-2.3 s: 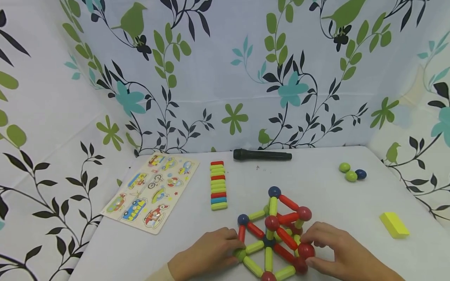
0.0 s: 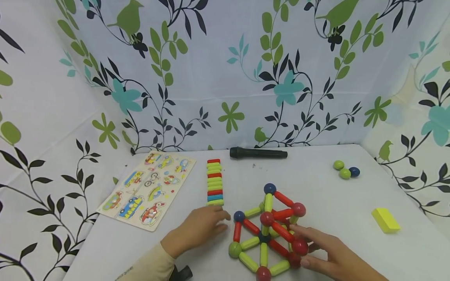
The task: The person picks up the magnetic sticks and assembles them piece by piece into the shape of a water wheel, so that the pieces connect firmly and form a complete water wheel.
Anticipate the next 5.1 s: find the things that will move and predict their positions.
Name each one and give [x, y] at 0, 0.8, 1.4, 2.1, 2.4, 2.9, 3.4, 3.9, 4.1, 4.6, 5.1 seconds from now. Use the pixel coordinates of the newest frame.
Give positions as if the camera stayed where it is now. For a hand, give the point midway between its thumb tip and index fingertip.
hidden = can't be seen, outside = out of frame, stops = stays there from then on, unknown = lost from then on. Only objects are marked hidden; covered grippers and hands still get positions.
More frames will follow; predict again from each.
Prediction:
lime green magnetic stick: [215, 203] [221, 205] [239, 208] stops
light blue magnetic stick: [215, 197] [215, 197] [215, 197] [217, 197] [217, 201] [228, 193] [254, 209] [256, 210] [255, 209] stops
green magnetic ball: [345, 174] [345, 174] [345, 174] [345, 174] [345, 174] [345, 174] [345, 174] [345, 174] [345, 174] [344, 173] [332, 169]
left hand: [225, 226] [217, 205] [237, 209] [212, 200] [212, 203] [224, 195] [246, 208] [249, 210] [248, 210] [234, 246] [234, 250]
right hand: [289, 239] [299, 251] [297, 254] [297, 257] [294, 257] [290, 259] [291, 259] [295, 259] [310, 233] [336, 174] [319, 168]

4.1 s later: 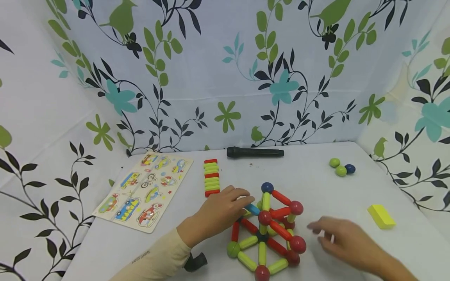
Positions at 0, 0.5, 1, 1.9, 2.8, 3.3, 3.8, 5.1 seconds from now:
green magnetic ball: [341, 171] [339, 171] [328, 167] [233, 191] [235, 199] stops
red magnetic stick: [212, 193] [212, 193] [212, 193] [212, 193] [212, 193] [212, 193] [212, 193] [222, 185]
left hand: [245, 209] [232, 246] [232, 250] stops
right hand: [307, 231] [332, 171] [315, 166] [225, 194] [228, 200] [242, 194] [275, 176] [288, 234]

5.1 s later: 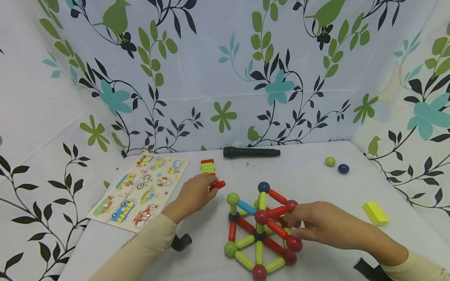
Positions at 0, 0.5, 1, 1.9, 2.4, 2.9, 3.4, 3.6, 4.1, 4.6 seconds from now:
red magnetic stick: [219, 185] [247, 184] [250, 191] stops
left hand: [215, 189] [241, 187] [245, 191] [240, 194] [235, 195] [218, 189] [229, 250] [231, 251] [225, 231] [206, 190]
right hand: [284, 233] [284, 245] [284, 244] [284, 244] [284, 243] [286, 238] [287, 211] stops

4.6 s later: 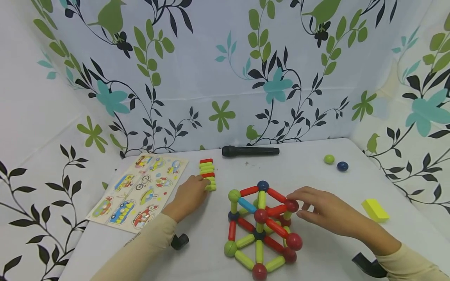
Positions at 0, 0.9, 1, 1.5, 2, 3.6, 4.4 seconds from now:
magnetic stick-and-ball wheel structure: [263, 229] [263, 228] [262, 228] [258, 225] stops
red magnetic ball: [295, 242] [295, 242] [292, 244] [268, 251] [259, 251] stops
lime green magnetic stick: [234, 207] [234, 207] [235, 205] [244, 193] stops
light blue magnetic stick: [247, 205] [247, 205] [248, 204] [251, 197] stops
green magnetic ball: [234, 196] [234, 196] [235, 193] [247, 183] [251, 183] stops
red magnetic stick: [249, 191] [249, 191] [251, 190] [262, 186] [265, 189] stops
left hand: [205, 190] [232, 249] [230, 247] [222, 223] [221, 218] [222, 230] [206, 189]
right hand: [287, 207] [286, 207] [286, 209] [287, 223] [283, 231] stops

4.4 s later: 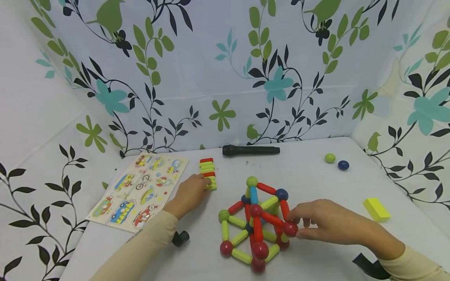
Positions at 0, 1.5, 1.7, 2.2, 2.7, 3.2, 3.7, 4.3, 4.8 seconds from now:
lime green magnetic stick: [211, 187] [223, 206] stops
lime green magnetic stick: [212, 183] [212, 183] [212, 183] [211, 184] [210, 189] [237, 202] [245, 206] [240, 205] [240, 205]
left hand: [207, 189] [221, 209] [219, 204] [206, 188] [207, 189] [233, 203] [240, 208] [225, 245] [226, 250]
right hand: [285, 231] [284, 231] [285, 231] [284, 230] [284, 231] [285, 230] [286, 229] [341, 157] [335, 168]

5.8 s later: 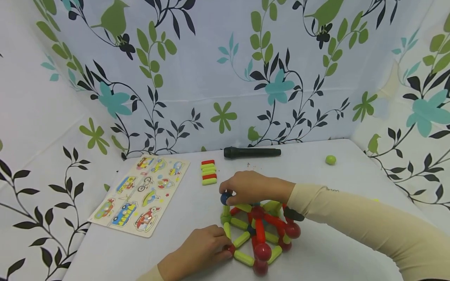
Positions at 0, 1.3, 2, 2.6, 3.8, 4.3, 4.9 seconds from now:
lime green magnetic stick: [210, 181] [210, 181] [210, 181] [213, 184] [242, 181] [243, 188] [241, 191]
left hand: [228, 251] [229, 251] [213, 200] [206, 182] [235, 186] [238, 191] [227, 186]
right hand: [221, 200] [280, 211] [282, 218] stops

